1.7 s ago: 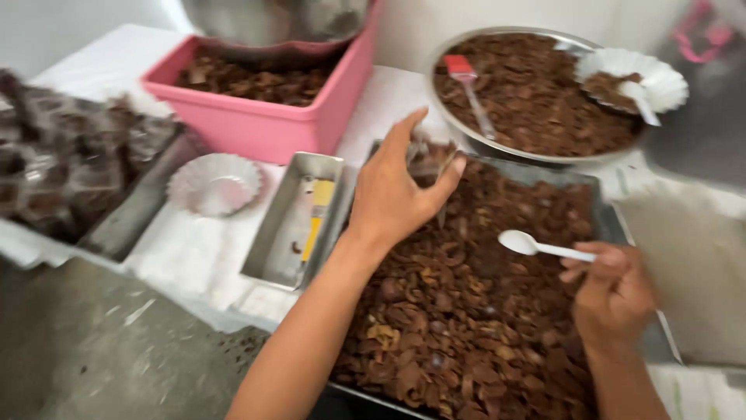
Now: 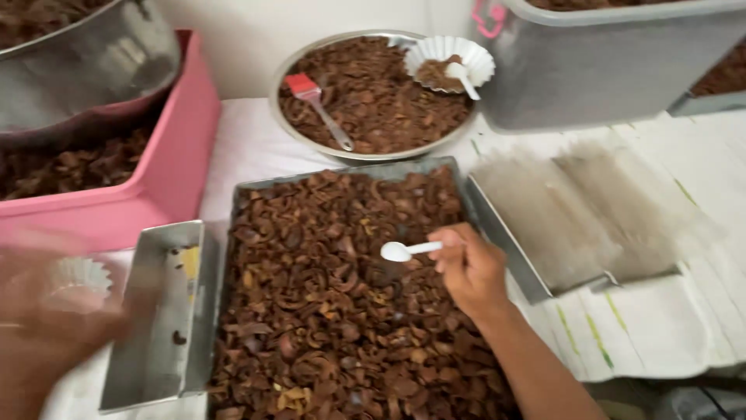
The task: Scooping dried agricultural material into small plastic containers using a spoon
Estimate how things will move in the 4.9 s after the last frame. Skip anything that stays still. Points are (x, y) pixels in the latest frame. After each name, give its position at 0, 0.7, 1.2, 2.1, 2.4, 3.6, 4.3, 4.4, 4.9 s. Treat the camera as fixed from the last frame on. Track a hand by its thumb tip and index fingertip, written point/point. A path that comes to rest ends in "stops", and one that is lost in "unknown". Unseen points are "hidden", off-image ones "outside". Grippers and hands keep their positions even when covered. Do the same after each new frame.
white plastic spoon: (415, 249) (402, 254) (415, 248) (445, 237) (448, 234) (432, 254) (424, 259) (426, 255) (415, 266)
clear plastic pouch: hidden hidden (428, 194) (354, 235) (354, 225) (346, 240) (334, 250) stops
right hand: (453, 235)/(434, 238) (394, 244)/(404, 245) (391, 238)/(392, 251) (441, 203)/(423, 240) (440, 208)/(405, 228) (397, 255)/(392, 252) (400, 249)/(389, 245) (399, 245)/(391, 246) (388, 274)/(383, 249)

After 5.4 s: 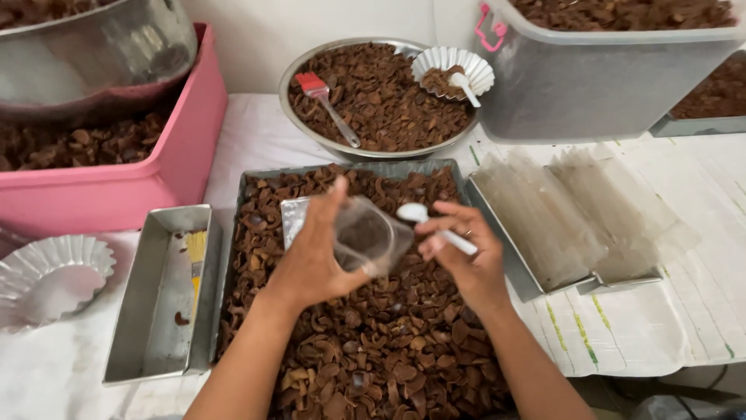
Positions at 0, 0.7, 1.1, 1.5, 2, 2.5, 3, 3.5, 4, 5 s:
white plastic spoon: (437, 229) (417, 240) (358, 361) (305, 389) (348, 344) (401, 262) (459, 199) (424, 222) (410, 228) (427, 170)
clear plastic pouch: (350, 233) (295, 206) (260, 205) (265, 204) (275, 204) (285, 201) (316, 213) (325, 212) (326, 213) (330, 220)
left hand: (380, 270)/(345, 182) (349, 225)/(220, 154) (317, 222)/(179, 161) (321, 221)/(185, 163) (329, 222)/(201, 161) (335, 222)/(218, 157) (355, 231)/(277, 155) (361, 235)/(290, 157) (361, 237)/(294, 157) (373, 251)/(309, 158)
right hand: (436, 238)/(438, 208) (442, 240)/(432, 233) (379, 382)/(382, 380) (302, 404)/(314, 395) (355, 348)/(352, 351) (403, 268)/(402, 269) (480, 175)/(469, 184) (438, 207)/(427, 219) (429, 213)/(419, 221) (462, 146)/(441, 158)

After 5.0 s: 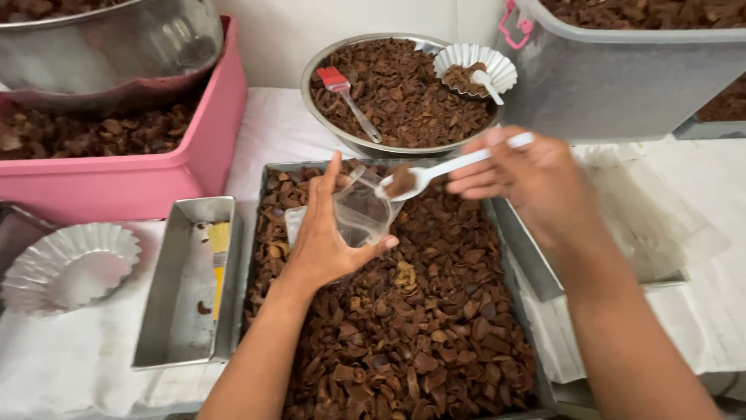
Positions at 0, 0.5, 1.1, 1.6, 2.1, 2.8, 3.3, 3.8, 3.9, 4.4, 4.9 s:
white plastic spoon: (452, 166) (486, 179) (450, 224) (417, 248) (410, 245) (455, 213) (425, 170) (461, 184) (476, 180) (437, 226) (405, 240)
left hand: (395, 245)/(335, 150) (391, 236)/(326, 149) (389, 239)/(328, 152) (390, 238)/(329, 151) (389, 238)/(328, 152) (390, 242)/(332, 154) (398, 249)/(341, 157) (400, 244)/(350, 158) (395, 238)/(344, 157) (373, 228)/(299, 158) (373, 223)/(295, 160)
right hand: (489, 142)/(467, 154) (540, 168)/(505, 173) (477, 190)/(462, 208) (433, 212)/(421, 235) (437, 211)/(421, 232) (499, 169)/(475, 191) (461, 134)/(439, 156) (526, 150)/(493, 168) (550, 147)/(513, 165) (464, 189)/(447, 212) (429, 204)/(410, 227)

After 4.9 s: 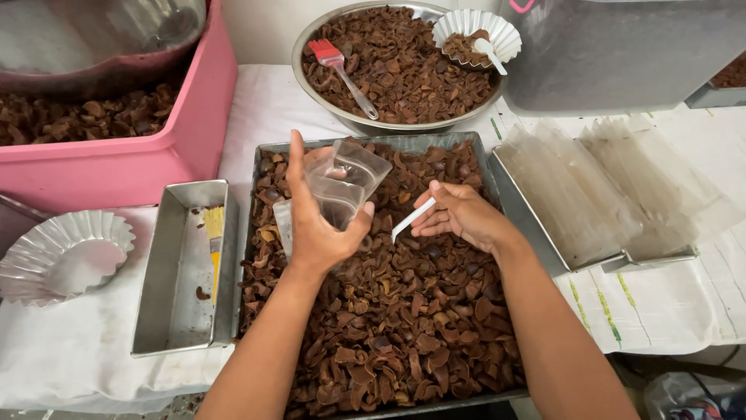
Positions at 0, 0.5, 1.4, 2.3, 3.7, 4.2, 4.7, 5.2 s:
white plastic spoon: (408, 220) (406, 217) (427, 135) (422, 221) (455, 145) (400, 147) (368, 212) (481, 152)
clear plastic pouch: (340, 188) (338, 186) (350, 190) (340, 188) (348, 189) (351, 194) (350, 211) (346, 193)
left hand: (373, 204)/(289, 139) (371, 205)/(281, 135) (388, 212)/(308, 135) (379, 206)/(286, 132) (396, 222)/(297, 136) (396, 217)/(307, 136) (402, 230)/(315, 159) (382, 201)/(284, 152)
right hand: (432, 182)/(413, 206) (442, 175)/(418, 196) (488, 91)/(457, 116) (445, 180)/(430, 206) (517, 78)/(478, 118) (438, 104)/(418, 127) (393, 167)/(381, 191) (570, 116)/(526, 135)

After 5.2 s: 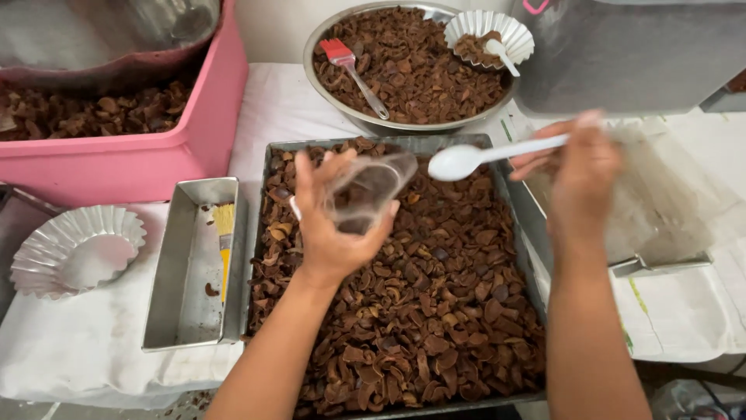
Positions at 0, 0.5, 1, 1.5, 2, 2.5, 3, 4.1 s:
white plastic spoon: (495, 154) (423, 240) (414, 234) (459, 180) (429, 130) (456, 193) (406, 232) (417, 230)
left hand: (394, 201)/(299, 151) (396, 201)/(305, 142) (388, 196)/(273, 151) (396, 209)/(285, 145) (404, 215)/(304, 141) (387, 202)/(297, 143) (390, 205)/(291, 141) (382, 202)/(279, 143)
right hand: (588, 119)/(542, 137) (433, 197)/(422, 227) (440, 190)/(422, 215) (512, 126)/(480, 156) (500, 49)/(461, 96) (495, 151)/(476, 171) (430, 188)/(414, 215) (447, 182)/(429, 207)

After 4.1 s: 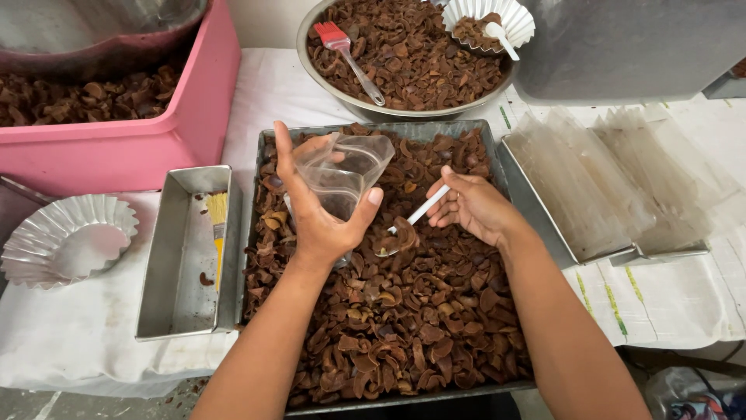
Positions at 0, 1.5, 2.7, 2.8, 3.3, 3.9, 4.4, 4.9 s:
white plastic spoon: (414, 217) (484, 151) (423, 216) (410, 226) (413, 221) (472, 113) (512, 94) (432, 200)
clear plastic pouch: (339, 177) (341, 176) (337, 176) (341, 179) (325, 177) (364, 190) (353, 184) (341, 175)
left hand: (378, 187)/(271, 127) (381, 191)/(277, 130) (372, 189)/(267, 133) (378, 193)/(273, 134) (360, 189)/(257, 134) (410, 216)/(318, 137) (398, 204)/(302, 133) (378, 189)/(282, 132)
right hand: (444, 169)/(426, 194) (544, 88)/(516, 125) (441, 175)/(430, 201) (428, 186)/(417, 210) (448, 173)/(429, 200) (549, 16)/(506, 68) (654, 34)/(574, 66) (464, 163)/(448, 187)

